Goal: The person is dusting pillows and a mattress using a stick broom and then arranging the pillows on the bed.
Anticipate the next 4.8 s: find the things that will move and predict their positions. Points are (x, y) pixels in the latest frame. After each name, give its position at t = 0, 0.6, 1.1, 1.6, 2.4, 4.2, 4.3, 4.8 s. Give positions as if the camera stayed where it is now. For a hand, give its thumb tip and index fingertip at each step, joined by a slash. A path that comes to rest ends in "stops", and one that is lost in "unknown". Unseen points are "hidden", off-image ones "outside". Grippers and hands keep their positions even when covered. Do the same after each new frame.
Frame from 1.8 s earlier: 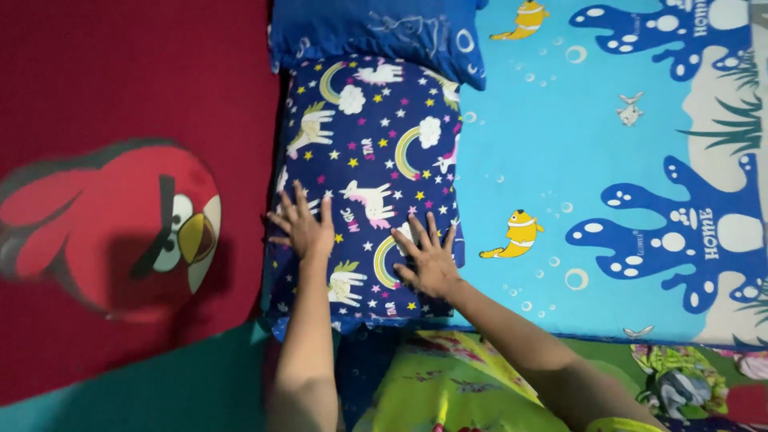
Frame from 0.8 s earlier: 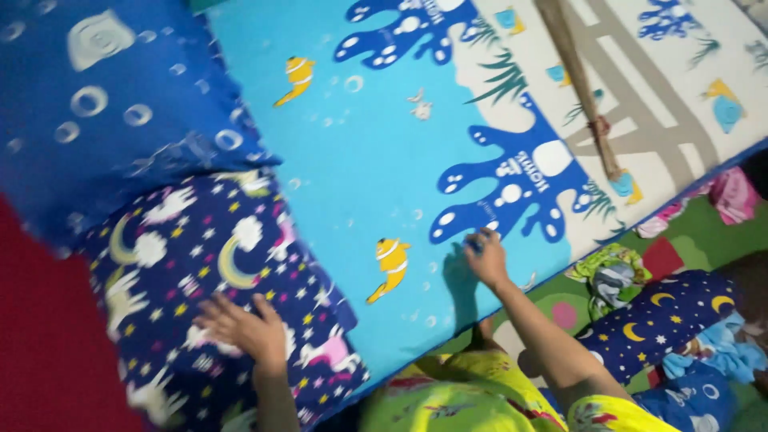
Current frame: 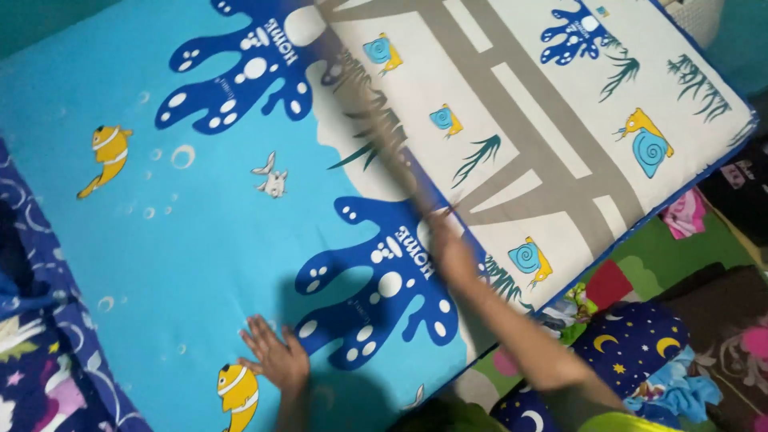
stick broom: (382, 132) (592, 117) (322, 141) (416, 123) (560, 160) (283, 81) (305, 40) (639, 18)
left hand: (283, 326)/(255, 315) (314, 307)/(279, 295) (413, 330)/(403, 299) (350, 254)/(340, 231) (333, 250)/(310, 229) (363, 153)/(333, 148) (364, 155)/(335, 149) (370, 163)/(340, 150)
right hand: (439, 234)/(434, 225) (563, 192)/(569, 178) (394, 193)/(393, 190) (459, 211)/(455, 210) (512, 253)/(525, 236) (363, 62)/(372, 64) (389, 41)/(399, 50) (612, 78)/(624, 67)

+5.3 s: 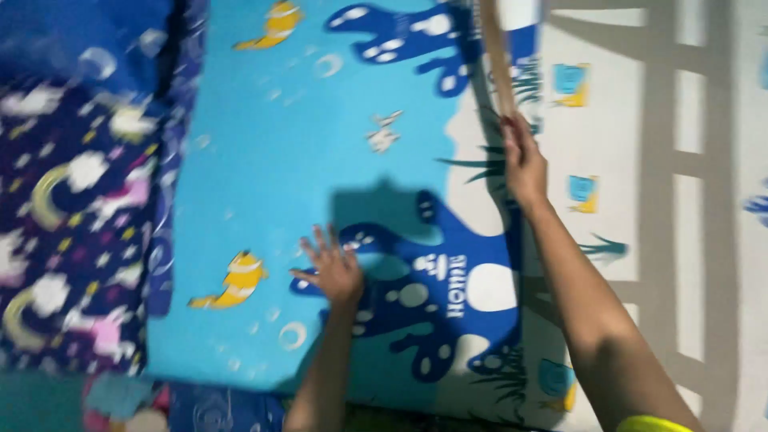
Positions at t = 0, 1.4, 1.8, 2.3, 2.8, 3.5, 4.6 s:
stick broom: (499, 72) (350, 271) (399, 231) (588, 230) outside outside outside
left hand: (350, 246)/(336, 228) (156, 308)/(166, 300) (321, 249)/(309, 223) (393, 253)/(388, 224) (435, 278)/(427, 247) (612, 319)/(613, 285) (632, 337)/(652, 307)
right hand: (510, 139)/(521, 114) (482, 330)/(472, 308) (449, 349)/(447, 322) (532, 341)/(539, 330) outside outside (637, 396)/(677, 384)

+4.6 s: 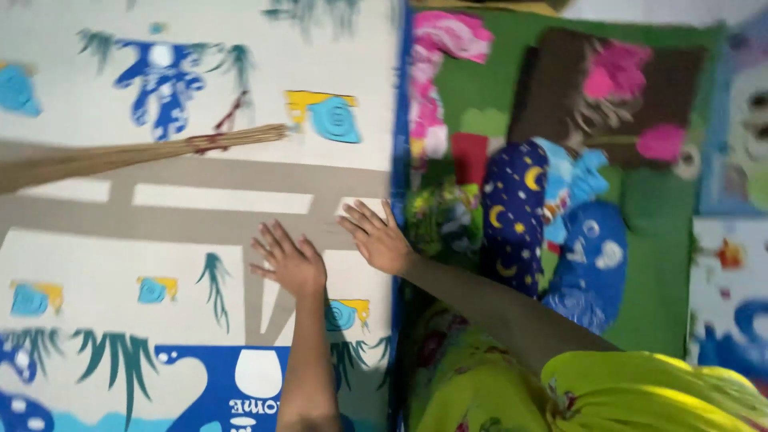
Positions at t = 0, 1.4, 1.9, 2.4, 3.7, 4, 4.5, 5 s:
blue pillow with snail print: outside outside outside outside outside outside outside (518, 417)
left hand: (302, 238)/(273, 221) (420, 335)/(393, 320) (488, 382)/(478, 365) (551, 412)/(542, 400) (578, 422)/(568, 413) outside/(569, 423) outside outside/(317, 396)
right hand: (354, 239)/(335, 215) outside/(533, 423) outside outside outside outside outside outside

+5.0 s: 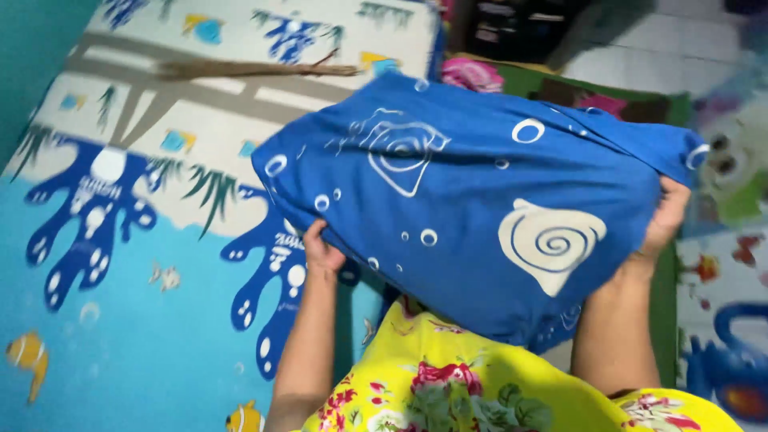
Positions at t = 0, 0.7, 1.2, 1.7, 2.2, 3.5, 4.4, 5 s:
blue pillow with snail print: (468, 204) (232, 163) (251, 187) (234, 197) (237, 212) (176, 200) (176, 179) (208, 169)
left hand: (329, 217)/(339, 205) (217, 238)/(194, 253) (298, 291)/(294, 311) (280, 345)/(285, 351) (280, 321)/(280, 340) (163, 227)/(180, 238) (260, 256)/(253, 275) (278, 294)/(246, 312)
right hand: (607, 172)/(608, 160) (391, 181)/(396, 180) (359, 202)/(374, 188) (356, 198)/(378, 187) (328, 220)/(345, 211) (244, 101)/(254, 100) (311, 162)/(330, 162) (325, 123)/(330, 120)

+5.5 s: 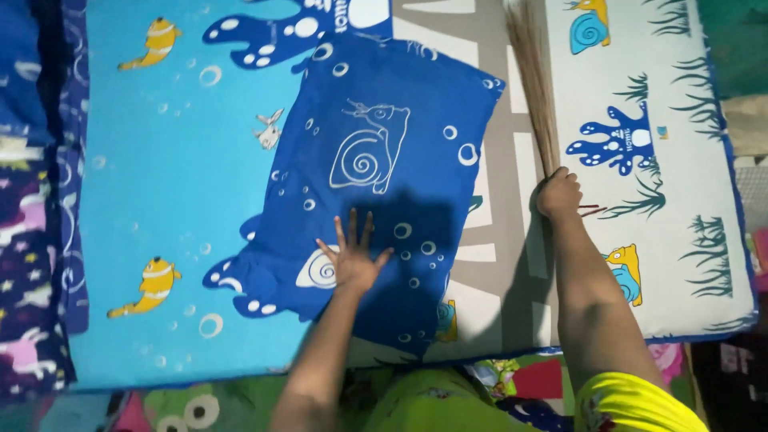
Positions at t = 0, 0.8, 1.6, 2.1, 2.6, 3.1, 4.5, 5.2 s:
stick broom: (536, 96) (302, 255) (297, 257) (394, 206) (524, 227) (446, 175) (464, 187) (403, 186)
blue pillow with snail print: (372, 192) (344, 216) (330, 217) (348, 209) (334, 218) (313, 213) (319, 215) (316, 223)
left hand: (391, 250)/(369, 218) (230, 299)/(225, 297) (310, 314)/(266, 287) (276, 302)/(252, 300) (293, 329)/(292, 318) (220, 296)/(206, 293) (273, 346)/(254, 326) (305, 401)/(299, 404)
right hand: (543, 185)/(562, 175) (392, 339)/(389, 328) (370, 320)/(374, 310) (397, 309)/(401, 303) (451, 294)/(470, 284) (463, 264)/(469, 250) (421, 264)/(440, 248) (402, 287)/(402, 282)

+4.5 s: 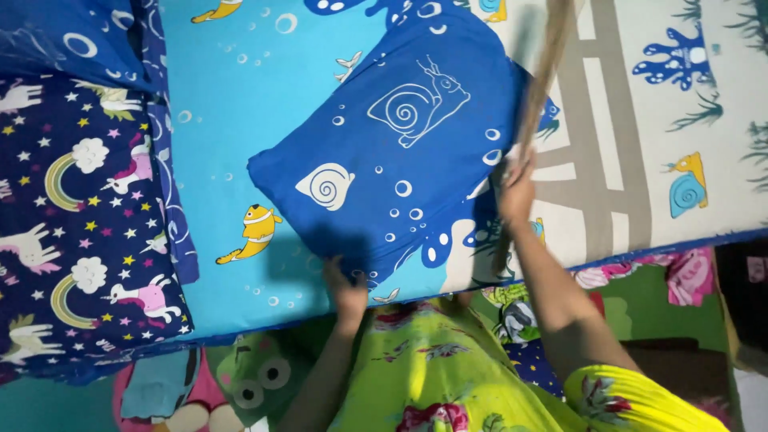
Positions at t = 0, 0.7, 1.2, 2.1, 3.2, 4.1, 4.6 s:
stick broom: (536, 102) (470, 113) (546, 25) outside (438, 124) (484, 63) (603, 106)
blue pillow with snail print: (396, 144) (393, 152) (391, 144) (381, 9) (429, 125) stops
left hand: (361, 273)/(343, 254) (390, 325)/(386, 328) (285, 223)/(283, 235) (318, 158)/(270, 121) (356, 193)/(333, 207) (365, 209)/(347, 219) (338, 182)/(326, 188)
right hand: (509, 172)/(525, 156) (484, 202)/(479, 201) (521, 94)/(536, 100) outside (498, 193)/(496, 189) (483, 138)/(485, 126) (564, 165)/(571, 156)

